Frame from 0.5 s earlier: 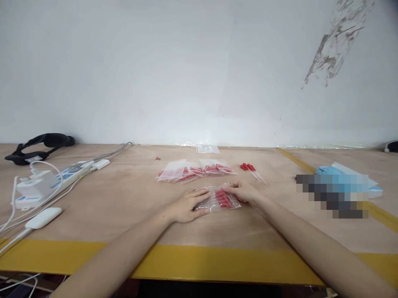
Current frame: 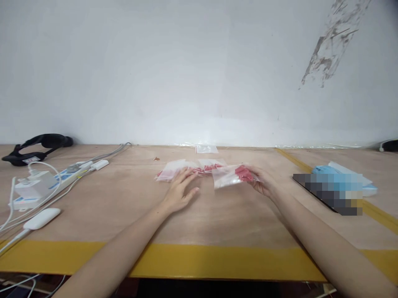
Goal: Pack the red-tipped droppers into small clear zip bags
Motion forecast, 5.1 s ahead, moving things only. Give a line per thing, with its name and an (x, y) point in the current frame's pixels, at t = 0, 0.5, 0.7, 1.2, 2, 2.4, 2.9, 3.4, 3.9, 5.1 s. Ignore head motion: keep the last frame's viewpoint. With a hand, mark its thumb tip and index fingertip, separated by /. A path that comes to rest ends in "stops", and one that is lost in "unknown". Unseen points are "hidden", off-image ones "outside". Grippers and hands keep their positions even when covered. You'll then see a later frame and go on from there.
clear zip bag of droppers: (231, 176) (224, 167) stops
small clear zip bag: (172, 168) (173, 168) (173, 168) (216, 192) (221, 201) stops
red-tipped dropper: hidden hidden hidden (251, 169) (249, 159) (247, 181) (245, 181) (238, 185) (225, 198) (221, 202)
left hand: (197, 189)/(199, 174) (177, 179)/(178, 170) (174, 174)/(177, 170) (206, 206)/(216, 200) (206, 216)/(213, 202) (208, 214)/(212, 200) (208, 215)/(212, 200) (208, 214)/(212, 199) (208, 213)/(213, 195) (206, 206)/(211, 199)
right hand: (245, 167)/(242, 168) (233, 166)/(237, 169) (237, 171)/(241, 177) (247, 169)/(250, 169) (247, 161)/(251, 160) (240, 181)/(251, 170) (240, 179)/(246, 171) (240, 177)/(244, 177) (233, 197)/(234, 196) (250, 178)/(254, 176)

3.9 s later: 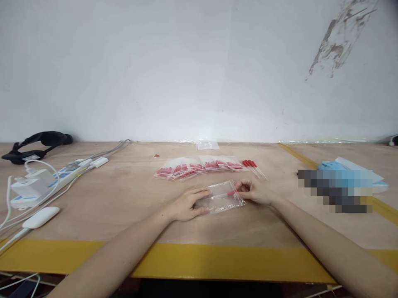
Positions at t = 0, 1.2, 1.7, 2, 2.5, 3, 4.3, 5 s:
red-tipped dropper: hidden (253, 170) (254, 169) (248, 176) (246, 177) (229, 196) (221, 196) (221, 196)
left hand: (209, 211)/(214, 192) (207, 204)/(213, 196) (207, 205)/(213, 197) (207, 205)/(213, 196) (207, 206)/(212, 195) (206, 206)/(212, 189) (206, 202)/(205, 202) (205, 203)/(212, 197)
right hand: (235, 195)/(236, 194) (252, 175)/(256, 172) (252, 169)/(250, 167) (244, 177)/(251, 164) (242, 177)/(250, 170) (237, 195)/(236, 194) (257, 174)/(259, 175) (253, 167)/(254, 169)

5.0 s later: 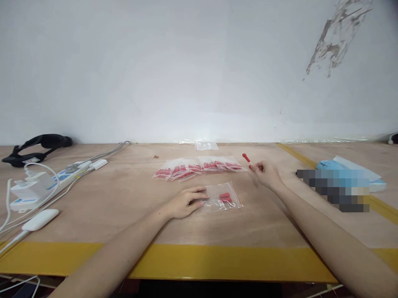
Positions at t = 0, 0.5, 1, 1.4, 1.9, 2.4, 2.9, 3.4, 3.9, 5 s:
red-tipped dropper: (250, 163) (244, 176) (228, 190) (222, 191) (218, 194) (218, 194) hidden hidden hidden hidden
red-tipped dropper: (254, 171) (254, 171) (254, 171) (254, 171) (254, 171) (253, 170) (245, 177) (230, 184) (221, 194) hidden
right hand: (251, 167)/(253, 169) (238, 175)/(248, 166) (232, 190)/(232, 187) (230, 188)/(231, 187) (236, 180)/(236, 181) (255, 170)/(258, 174) (240, 174)/(253, 161) (233, 185)/(232, 184) (231, 191)/(231, 192) (254, 166)/(259, 160)

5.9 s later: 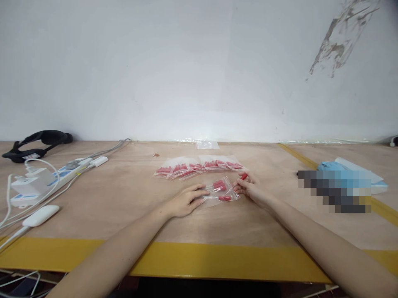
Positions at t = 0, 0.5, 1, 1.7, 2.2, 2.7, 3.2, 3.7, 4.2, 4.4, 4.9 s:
small clear zip bag: (219, 191) (219, 193) (219, 193) (215, 195) (215, 195) (215, 195) (216, 191) (210, 176) stops
red-tipped dropper: (239, 181) (230, 190) (217, 191) hidden hidden hidden hidden hidden hidden hidden hidden
pile of filled dropper bags: (178, 168) (178, 168) (178, 168) (178, 168) (177, 167) (166, 164) stops
pile of filled dropper bags: (221, 164) (221, 164) (221, 164) (221, 164) (222, 164) (234, 164) (242, 163) stops
left hand: (204, 200)/(210, 194) (204, 201)/(209, 191) (204, 201)/(210, 191) (195, 185)/(200, 177) (199, 173)/(197, 163) (184, 170)/(186, 161) (209, 192)/(219, 189) (208, 184)/(211, 176) (204, 187)/(209, 181) stops
right hand: (236, 178)/(240, 175) (233, 195)/(231, 192) (233, 185)/(232, 182) (236, 180)/(234, 180) (217, 172)/(214, 161) (233, 168)/(228, 161) (220, 168)/(220, 166) (225, 190)/(219, 181) (220, 181)/(219, 183) stops

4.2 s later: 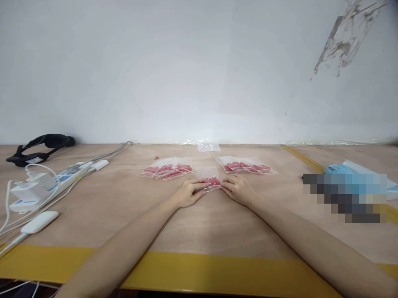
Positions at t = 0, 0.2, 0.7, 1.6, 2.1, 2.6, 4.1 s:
small clear zip bag: (210, 180) (209, 179) (208, 179) (208, 175) (210, 175) (210, 174) (192, 168)
left hand: (205, 191)/(210, 185) (205, 192)/(208, 188) (206, 192)/(208, 186) (215, 184)/(214, 185) (211, 182)/(209, 183) (201, 181)/(202, 182) (194, 176)/(193, 169)
right hand: (222, 186)/(221, 187) (224, 185)/(222, 187) (223, 185)/(220, 187) (219, 183)/(218, 184) (222, 181)/(222, 184) (225, 180)/(225, 183) (240, 170)/(237, 172)

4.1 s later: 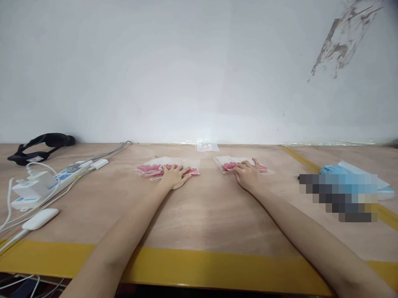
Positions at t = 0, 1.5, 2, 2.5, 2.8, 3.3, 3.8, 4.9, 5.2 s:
clear zip bag of droppers: (228, 165) (209, 173) (208, 172) (207, 171) (207, 171) (207, 170) (208, 170) (203, 165) (189, 169)
clear zip bag of droppers: hidden hidden hidden hidden hidden (227, 164) (227, 164) (227, 165) (216, 167)
left hand: (192, 175)/(191, 168) (200, 184)/(209, 182) (203, 180)/(202, 181) (202, 179)/(201, 181) (206, 179)/(207, 180) (214, 178)/(214, 179) (207, 176)/(206, 178) (199, 164)/(201, 164) (183, 173)/(184, 172)
right hand: (237, 170)/(234, 172) (220, 171)/(219, 167) (220, 182)/(219, 180) (221, 178)/(221, 180) (220, 177)/(221, 180) (218, 177)/(219, 180) (224, 176)/(223, 178) (230, 171)/(227, 172) (221, 174)/(216, 174)

